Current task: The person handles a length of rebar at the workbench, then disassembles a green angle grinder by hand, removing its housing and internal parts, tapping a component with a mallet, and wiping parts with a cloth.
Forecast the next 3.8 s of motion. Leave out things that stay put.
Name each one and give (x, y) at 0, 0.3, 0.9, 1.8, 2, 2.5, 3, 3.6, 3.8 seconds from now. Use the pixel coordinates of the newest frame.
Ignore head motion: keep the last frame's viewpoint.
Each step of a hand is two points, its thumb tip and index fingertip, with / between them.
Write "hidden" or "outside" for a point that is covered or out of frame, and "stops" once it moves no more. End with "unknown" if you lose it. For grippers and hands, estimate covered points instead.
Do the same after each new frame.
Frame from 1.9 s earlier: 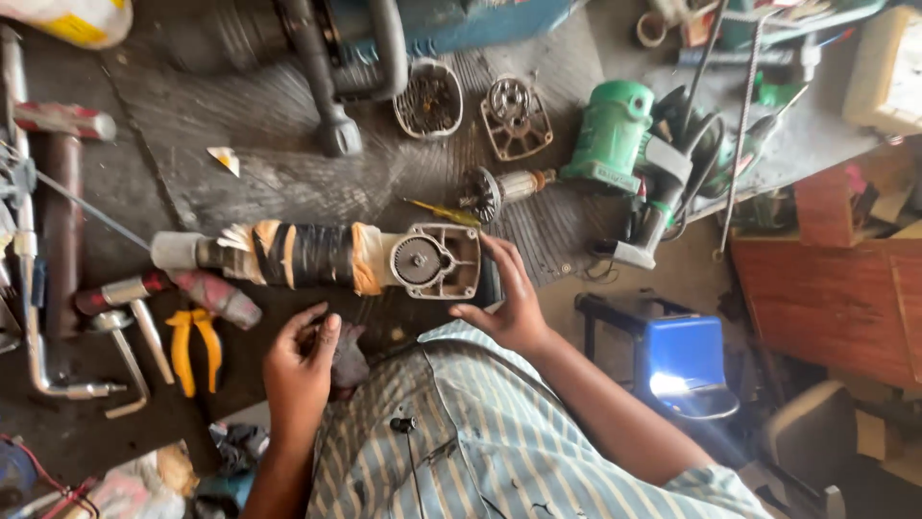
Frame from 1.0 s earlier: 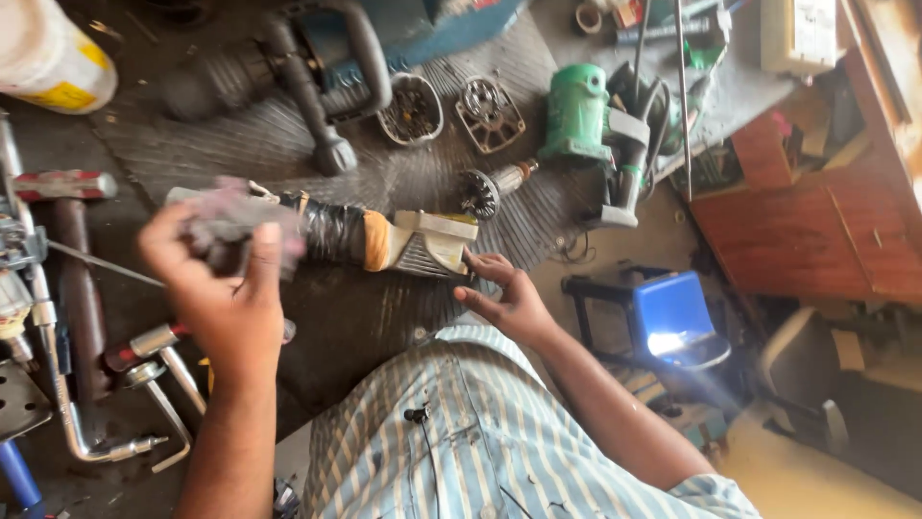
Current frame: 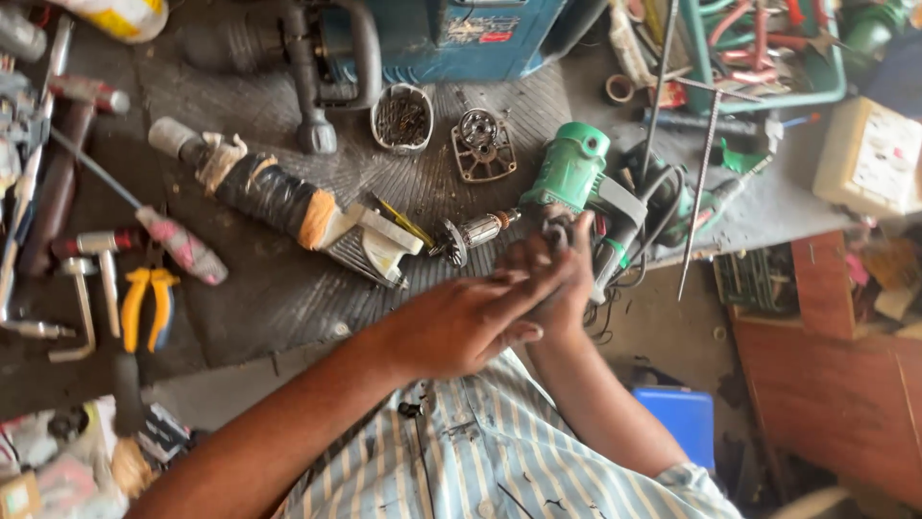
small dark greasy cloth: (547, 259) (560, 266) (611, 260) (384, 321) (297, 298) (249, 419) (361, 344) (299, 367) (242, 323)
left hand: (530, 337)/(551, 266) (568, 244)/(516, 192) (606, 333)/(605, 282) (384, 301)/(378, 282) (314, 304)/(311, 299) (241, 364)/(285, 385) (342, 413)/(367, 373) (290, 375)/(300, 361) (247, 340)/(267, 318)
right hand: (602, 215)/(548, 217) (607, 208)/(574, 227) (731, 206)/(612, 192) (405, 402)/(439, 270) (323, 415)/(366, 294) (197, 501)/(224, 455) (380, 275)/(313, 339) (354, 502)/(360, 367) (299, 457)/(330, 279)

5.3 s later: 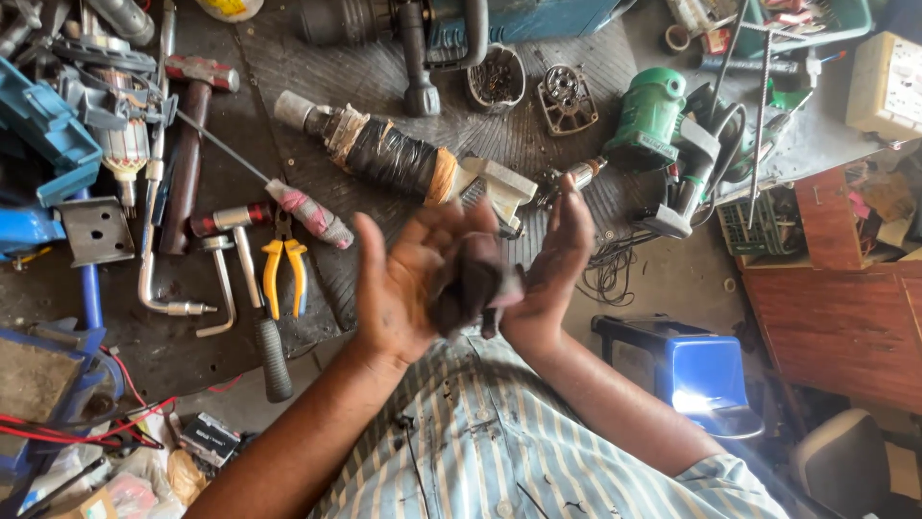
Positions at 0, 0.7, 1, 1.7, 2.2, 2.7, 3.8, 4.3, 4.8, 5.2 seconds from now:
small dark greasy cloth: (474, 284) (494, 245) (472, 252) (462, 279) (466, 294) (502, 232) (522, 254) (501, 318) (527, 360) (763, 342)
left hand: (356, 218)/(450, 222) (386, 259)/(397, 163) (433, 252)/(430, 170) (452, 232)/(413, 173) (412, 165)/(396, 127) (525, 251)/(511, 223) (508, 252)/(496, 249) (526, 329)/(492, 312) (519, 347)/(515, 330) (758, 353)/(776, 330)
right hand: (482, 254)/(563, 196) (507, 234)/(504, 231) (493, 255)/(485, 254) (436, 309)/(452, 251) (448, 309)/(450, 290) (511, 214)/(471, 223) (564, 278)/(550, 245) (507, 309)/(481, 284) (513, 343)/(475, 336) (558, 343)/(551, 334)

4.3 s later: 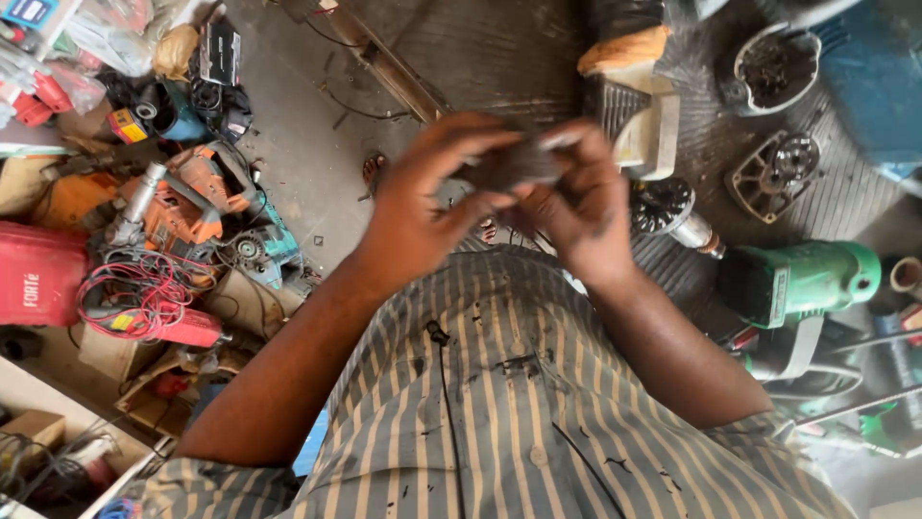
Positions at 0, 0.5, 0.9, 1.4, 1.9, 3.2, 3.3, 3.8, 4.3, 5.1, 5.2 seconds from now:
small dark greasy cloth: (511, 173) (482, 217) (669, 479) (598, 399) hidden hidden hidden hidden (739, 231) outside outside
left hand: (520, 194)/(524, 134) (490, 205)/(513, 178) (648, 480)/(698, 486) (609, 436)/(631, 441) (682, 489)/(715, 504) (415, 361)/(451, 358) (415, 386)/(446, 384) (454, 266)/(487, 218) (686, 294)/(761, 160) outside outside
right hand: (520, 188)/(535, 144) (478, 232)/(463, 190) (500, 286)/(504, 279) (508, 294)/(496, 284) (509, 270)/(492, 247) (586, 210)/(572, 171) (583, 222)/(571, 181) (579, 280)/(570, 223) (751, 230)/(759, 202) (633, 186)/(628, 169) (605, 202)/(602, 190)

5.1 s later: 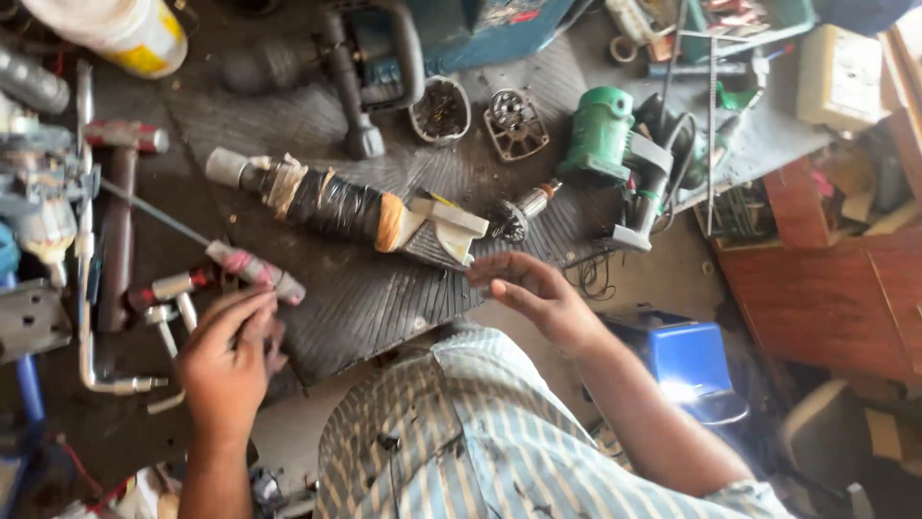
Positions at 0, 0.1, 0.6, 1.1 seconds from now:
small dark greasy cloth: (259, 334) (244, 350) hidden hidden
left hand: (262, 315)/(264, 304) (243, 308)/(243, 313) (298, 356)/(376, 247) (460, 313)/(470, 303)
right hand: (496, 292)/(477, 271) (492, 289)/(480, 276) (466, 288)/(477, 257) (566, 394)/(586, 366)

